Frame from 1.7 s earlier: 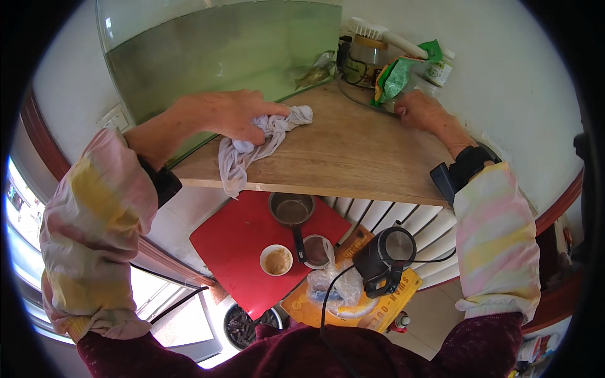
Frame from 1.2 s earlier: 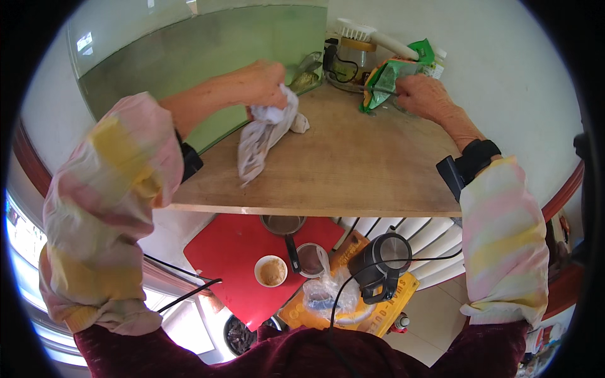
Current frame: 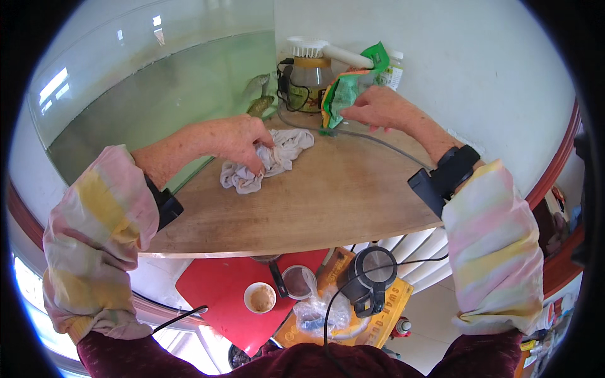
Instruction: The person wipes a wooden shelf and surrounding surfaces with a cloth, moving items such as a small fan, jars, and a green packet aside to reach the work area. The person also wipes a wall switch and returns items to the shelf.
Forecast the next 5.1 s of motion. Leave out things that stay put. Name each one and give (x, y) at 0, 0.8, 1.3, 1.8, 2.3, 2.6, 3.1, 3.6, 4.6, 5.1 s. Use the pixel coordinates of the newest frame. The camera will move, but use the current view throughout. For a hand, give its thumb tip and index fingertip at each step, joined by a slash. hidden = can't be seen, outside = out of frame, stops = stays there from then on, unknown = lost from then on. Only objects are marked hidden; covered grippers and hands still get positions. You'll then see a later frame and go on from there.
green plastic packet: (346, 93) (345, 93) (344, 76) (454, 103) (455, 113) (451, 120) (445, 110) stops
small white handheld fan: (320, 49) (320, 49) (320, 49) (320, 49) (320, 49) (320, 49) (383, 133) (396, 113) (324, 275) (228, 311)
left hand: (258, 176)/(268, 148) (358, 72)/(341, 66) (332, 41)/(312, 41) (421, 49)/(398, 45) (428, 71)/(409, 75) (421, 90)/(408, 84) (327, 121)/(345, 113) (332, 112)/(332, 104) (243, 336)/(255, 292) (224, 340)/(229, 339)
right hand: (345, 109)/(363, 119) (418, 183)/(422, 182) (418, 182)/(421, 181) (419, 182)/(417, 179) (419, 181)/(420, 175) (418, 182)/(420, 177) (420, 184)/(421, 181) (419, 182)/(421, 180) (428, 173)/(426, 171) unknown

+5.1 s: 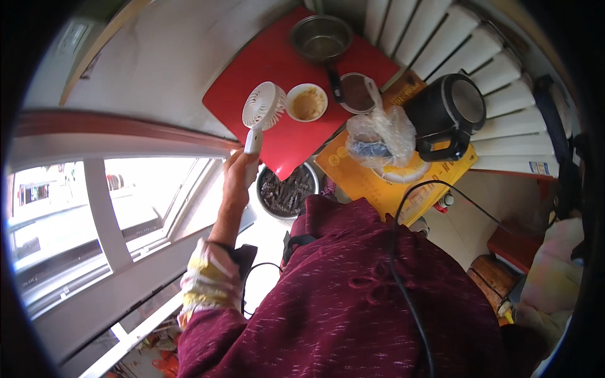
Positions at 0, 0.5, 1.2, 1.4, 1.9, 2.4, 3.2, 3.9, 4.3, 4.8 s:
small white handheld fan: (261, 115) (270, 100) stops
left hand: (250, 155)/(258, 155) (283, 123)/(275, 127) outside unknown

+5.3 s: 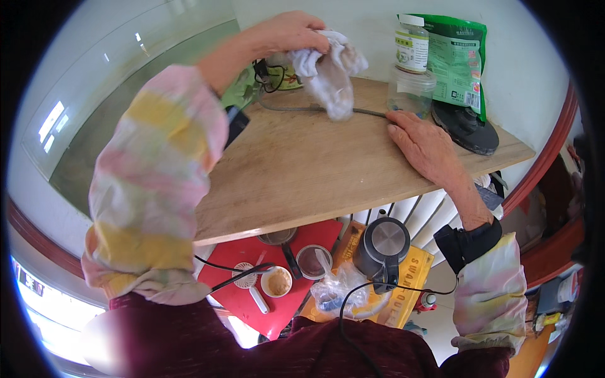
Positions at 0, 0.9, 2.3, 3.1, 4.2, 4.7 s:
white cleaning cloth: (328, 68) (305, 105) (343, 99) (299, 96) (288, 46) (340, 107)
left hand: (322, 52)/(326, 44) (301, 105)/(308, 102) (355, 95)/(364, 92) (316, 88)/(319, 81) (287, 21)/(298, 23) (284, 60)/(296, 52)
right hand: (397, 129)/(394, 116) (394, 131)/(395, 120) (361, 38)/(351, 60) (368, 29)/(366, 42) (354, 34)/(352, 42) (339, 66)/(341, 52)

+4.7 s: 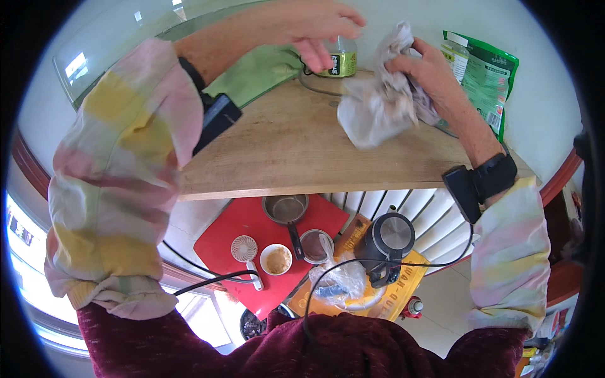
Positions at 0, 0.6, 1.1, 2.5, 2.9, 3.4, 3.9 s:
white cleaning cloth: (383, 97) (389, 133) (370, 115) (381, 78) (369, 96) stops
jar with yellow lid: (336, 57) (336, 57) (336, 57) (336, 57) (337, 52) (351, 40) (272, 42)
grey power cord: (323, 92) (347, 97) (349, 64) (326, 83) stops
left hand: (346, 44)/(354, 40) (307, 89)/(313, 86) (334, 60)/(325, 56) (325, 50)/(318, 45) (357, 42)/(320, 25) (363, 25)/(323, 10) (281, 14)/outside
right hand: (391, 62)/(392, 51) (404, 138)/(402, 110) (382, 115)/(389, 113) (385, 54)/(384, 65) (361, 78)/(367, 87) (361, 81)/(370, 92) (359, 80)/(372, 88)

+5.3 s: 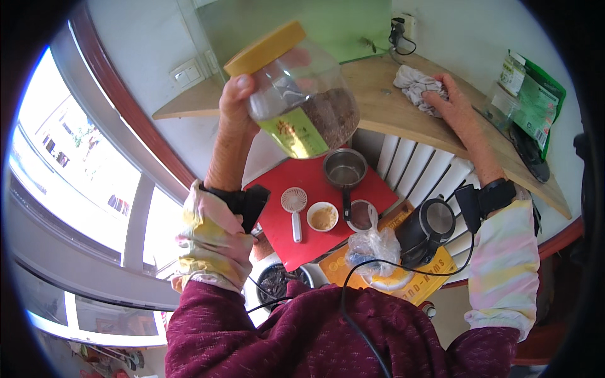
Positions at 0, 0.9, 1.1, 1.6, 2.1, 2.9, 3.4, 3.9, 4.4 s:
white cleaning cloth: (418, 88) (408, 180) (359, 221) (366, 183) (367, 189) (356, 178) (354, 209) (366, 201) (368, 237)
jar with yellow lid: (298, 94) (342, 209) (337, 247) (354, 219) (351, 212) (359, 223) (331, 204) (340, 203) (325, 213)
left hand: (247, 80)/(286, 41) (347, 231)/(335, 184) (351, 244)/(356, 200) (358, 237)/(345, 194) (355, 228)/(341, 185) (360, 241)/(351, 199) (343, 224)/(327, 187) (348, 219)/(332, 182) (339, 222)/(324, 192)
right hand: (424, 93)/(433, 76) (415, 201)/(419, 179) (365, 237)/(368, 201) (364, 192)/(372, 177) (372, 203)/(377, 183) (364, 195)/(368, 175) (367, 216)/(369, 195) (362, 206)/(364, 192) (379, 251)/(377, 241)

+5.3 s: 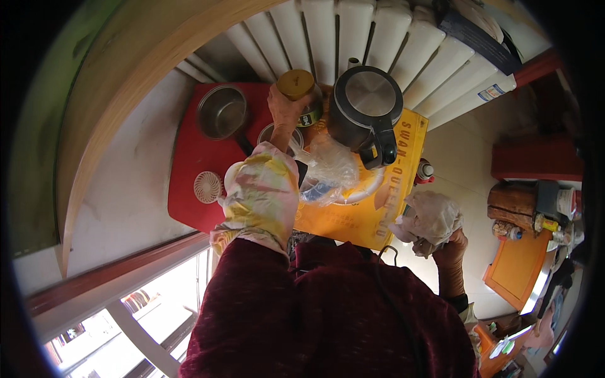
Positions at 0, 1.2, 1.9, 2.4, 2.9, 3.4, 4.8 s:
white cleaning cloth: (427, 220) (463, 28) (117, 31) outside outside outside hidden
small coin: hidden (62, 77) (62, 77) (62, 77) (62, 179) hidden hidden
left hand: (311, 96)/(282, 83) (330, 183)/(319, 143) unknown

